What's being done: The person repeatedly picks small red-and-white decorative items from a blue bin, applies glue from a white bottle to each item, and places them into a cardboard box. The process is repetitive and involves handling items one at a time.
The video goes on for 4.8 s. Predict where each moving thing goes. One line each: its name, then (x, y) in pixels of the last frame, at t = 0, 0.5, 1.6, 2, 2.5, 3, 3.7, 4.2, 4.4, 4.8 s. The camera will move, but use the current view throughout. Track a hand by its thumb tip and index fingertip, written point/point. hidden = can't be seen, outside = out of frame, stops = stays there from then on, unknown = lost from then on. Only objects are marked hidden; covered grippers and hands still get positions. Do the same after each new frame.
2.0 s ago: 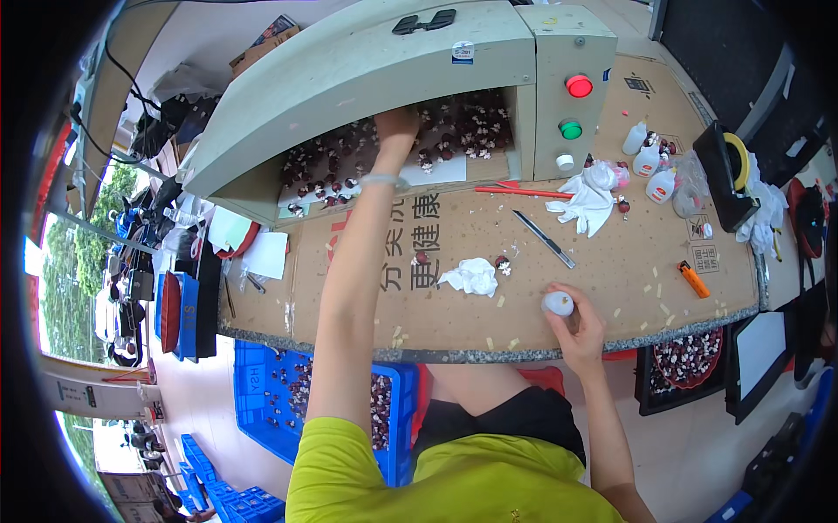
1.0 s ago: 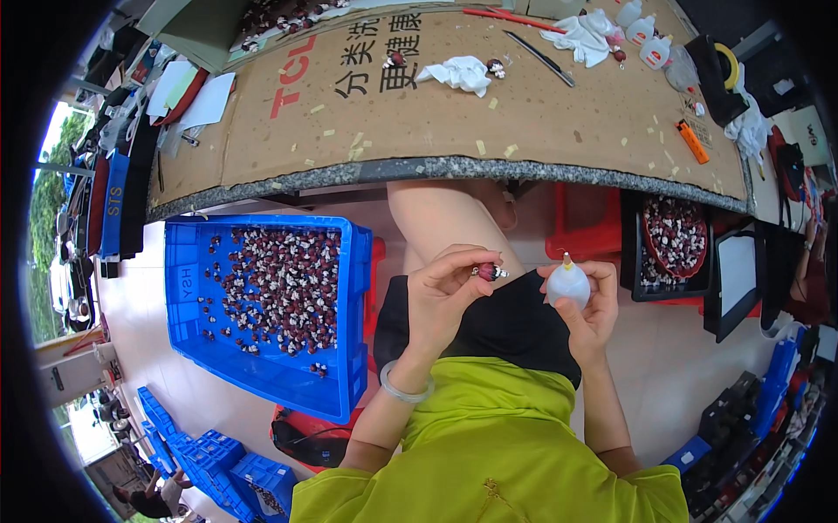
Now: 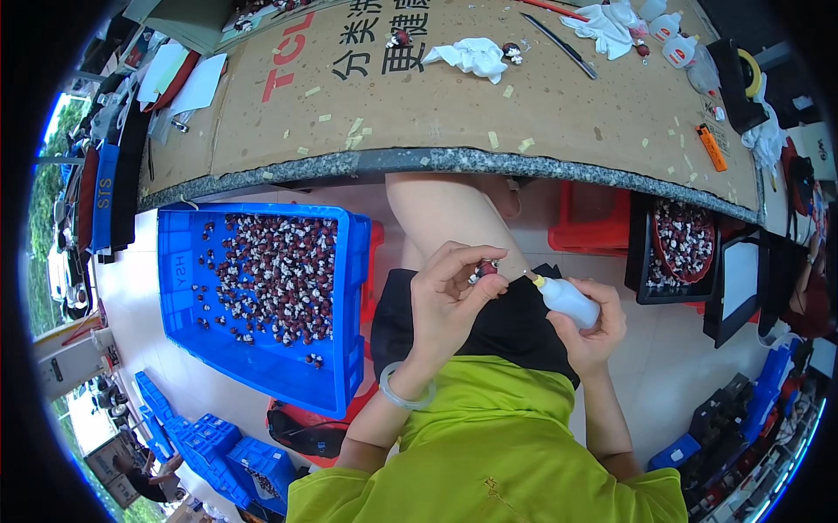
white glue bottle with yellow nozzle: (568, 301) (558, 303) (554, 308) (554, 309) (555, 310) (554, 310) (600, 252) (614, 91) stops
small red-and-white figurine: (483, 269) (485, 270) (481, 275) (480, 275) (480, 275) (479, 276) (477, 294) (462, 299) (476, 299) (507, 303)
left hand: (505, 277)/(500, 246) (495, 283)/(488, 256) (496, 287)/(484, 261) (494, 287)/(482, 262) unknown
right hand: (546, 313)/(576, 283) (538, 316)/(561, 284) (539, 318)/(560, 290) (539, 317)/(560, 291) (539, 319)/(562, 291) (538, 319)/(562, 292) (588, 263)/(605, 222) (607, 92)/(626, 78) (634, 111)/(665, 99) (525, 291)/(516, 279)

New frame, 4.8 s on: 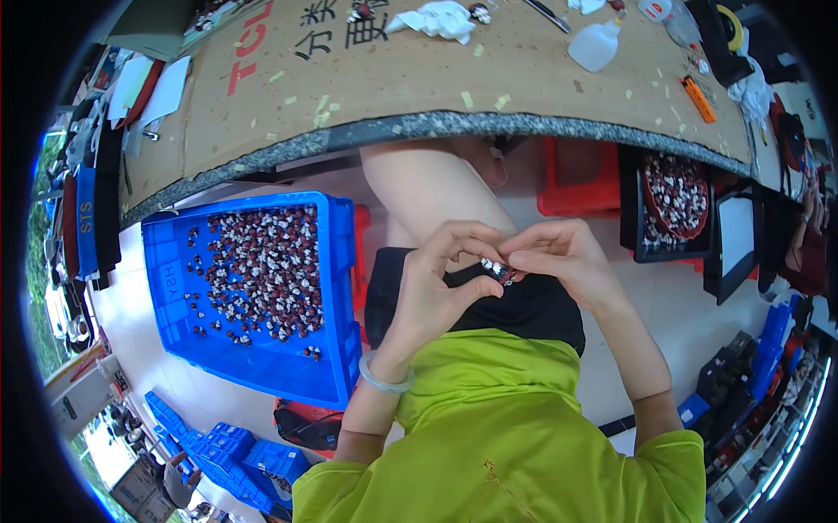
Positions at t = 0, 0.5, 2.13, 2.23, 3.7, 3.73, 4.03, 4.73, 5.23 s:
small red-and-white figurine: (499, 271) (494, 299) (482, 132) (473, 107) (453, 86) (453, 86) (454, 86) (453, 88) (448, 75)
left hand: (506, 288)/(494, 255) (494, 308)/(487, 289) (481, 154)/(467, 127) (471, 125)/(460, 93) (457, 102)/(448, 75) (457, 101)/(449, 75) (453, 96)/(450, 72) (457, 102)/(449, 75) (456, 89)/(444, 62)
right hand: (517, 256)/(506, 244) (508, 293)/(501, 288) (497, 122)/(498, 124) (493, 100)/(494, 99) (467, 80)/(471, 82) (466, 76)/(471, 80) (469, 83)/(472, 82) (470, 84)/(470, 82) (466, 69)/(465, 74)

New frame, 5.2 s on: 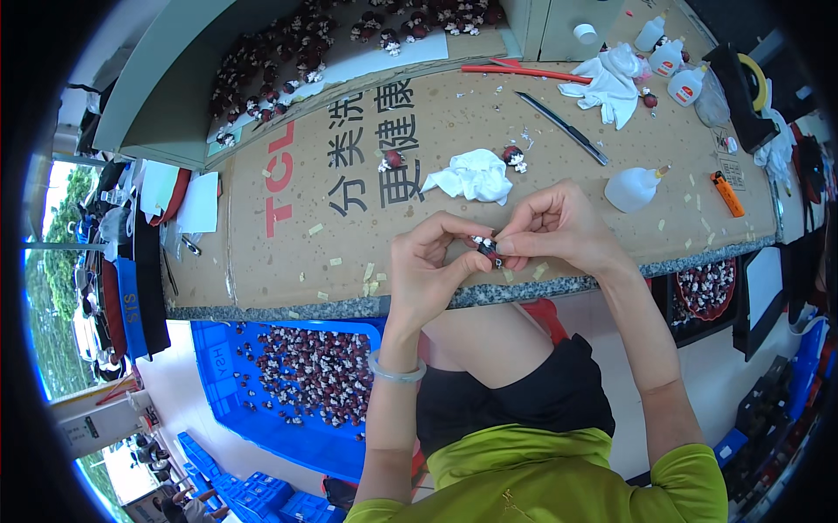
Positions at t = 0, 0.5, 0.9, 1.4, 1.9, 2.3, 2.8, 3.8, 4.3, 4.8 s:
white glue bottle with yellow nozzle: (632, 188) (632, 188) (632, 188) (632, 188) (632, 188) (632, 188) (632, 188) (639, 189) (577, 236) (570, 258)
small red-and-white figurine: (487, 247) (488, 248) (490, 253) (488, 247) (491, 251) (443, 253) hidden hidden hidden hidden
small red-and-white figurine: hidden hidden hidden hidden hidden hidden hidden (467, 225) (488, 230) (488, 231)
left hand: (496, 262)/(482, 228) (492, 260)/(484, 231) (494, 267)/(487, 237) (490, 261)/(485, 230) (490, 262)/(486, 238) (450, 264)/(443, 242) (253, 353)/(234, 348) (463, 241)/(458, 202) (489, 242)/(483, 215) (482, 242)/(480, 218)
right hand: (505, 243)/(504, 244) (503, 244)/(502, 245) (504, 253)/(503, 250) (504, 246)/(502, 242) (507, 251)/(505, 246) (506, 237)/(500, 228) (632, 214)/(669, 165) (623, 190)/(629, 154) (560, 253)/(585, 202) (554, 271)/(576, 233)

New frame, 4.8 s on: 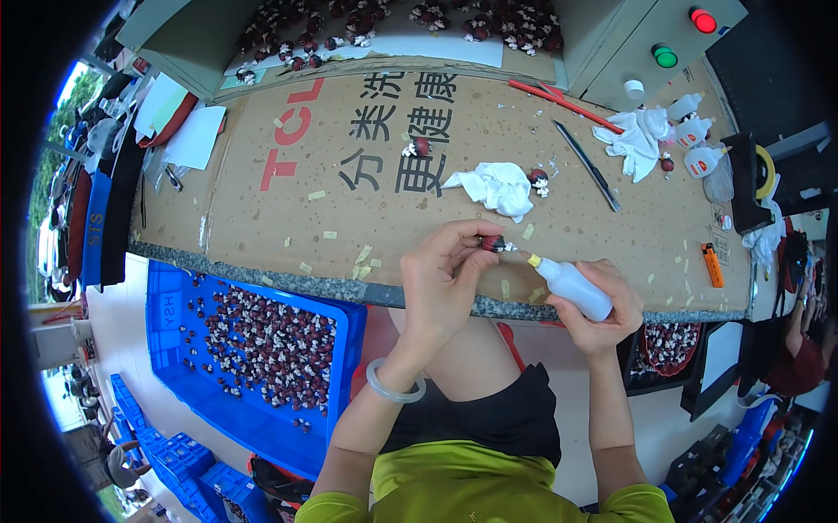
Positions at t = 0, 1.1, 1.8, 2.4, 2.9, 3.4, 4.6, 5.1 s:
white glue bottle with yellow nozzle: (574, 288) (568, 288) (586, 282) (605, 259) stops
small red-and-white figurine: (495, 243) (496, 245) (497, 249) (500, 270) (500, 270) (500, 274) (509, 269) (505, 257)
left hand: (485, 253)/(490, 228) (490, 253)/(493, 231) (493, 256)/(493, 232) (497, 273)/(494, 261) (494, 272)/(493, 261) (495, 274)/(496, 263) (506, 274)/(514, 248) (498, 271)/(507, 239)
right hand: (548, 297)/(580, 266) (545, 298)/(572, 266) (563, 289)/(591, 255) (587, 270)/(603, 228) stops

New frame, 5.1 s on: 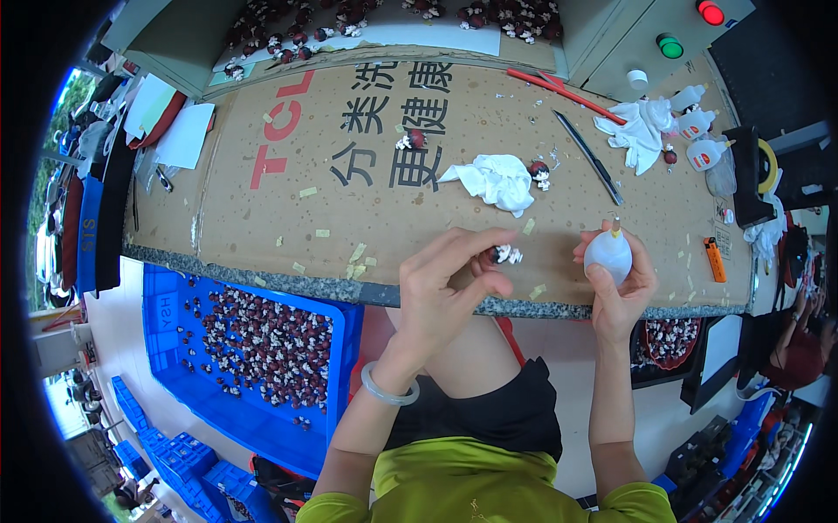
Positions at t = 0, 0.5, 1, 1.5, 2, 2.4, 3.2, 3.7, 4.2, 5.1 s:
white glue bottle with yellow nozzle: (609, 255) (609, 255) (622, 248) (618, 251) (617, 250) (616, 252) (599, 253) (591, 273) (606, 267) (570, 280)
small red-and-white figurine: (505, 254) (518, 257) (261, 309) hidden hidden hidden hidden hidden hidden hidden
left hand: (498, 268)/(507, 235) (522, 276)/(522, 244) (267, 315)/(258, 308) (186, 282)/(172, 277) outside outside (496, 268)/(500, 229) (508, 261)/(509, 234) (503, 260)/(498, 229) (492, 252)/(488, 227)

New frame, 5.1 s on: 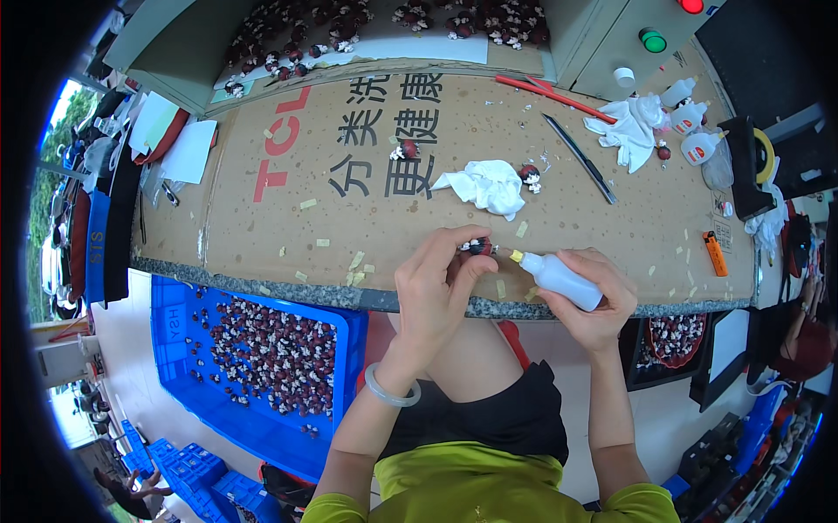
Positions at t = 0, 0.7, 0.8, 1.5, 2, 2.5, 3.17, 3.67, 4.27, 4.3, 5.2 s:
white glue bottle with yellow nozzle: (563, 280) (560, 281) (560, 281) (560, 281) (604, 264) (607, 260) (602, 233) stops
small red-and-white figurine: (478, 246) (477, 246) (477, 246) (477, 247) (478, 265) (479, 271) (468, 272) (467, 294) (415, 386) (411, 387) (397, 424)
left hand: (487, 256)/(481, 232) (487, 255)/(483, 234) (489, 254)/(483, 234) (487, 255)/(482, 234) (485, 268)/(479, 250) (484, 275)/(478, 258) (475, 275)/(465, 257) (478, 302)/(471, 281) (430, 400)/(398, 342) (426, 403)/(393, 343) (424, 435)/(378, 390)
right hand: (542, 289)/(562, 253) (542, 287)/(560, 257) (542, 287)/(559, 257) (541, 288)/(560, 256) (582, 274)/(601, 227) (586, 269)/(605, 225) (587, 236)/(605, 213) (626, 279)/(672, 249) (438, 377)/(431, 367) (435, 379)/(427, 370) (416, 426)/(418, 419)

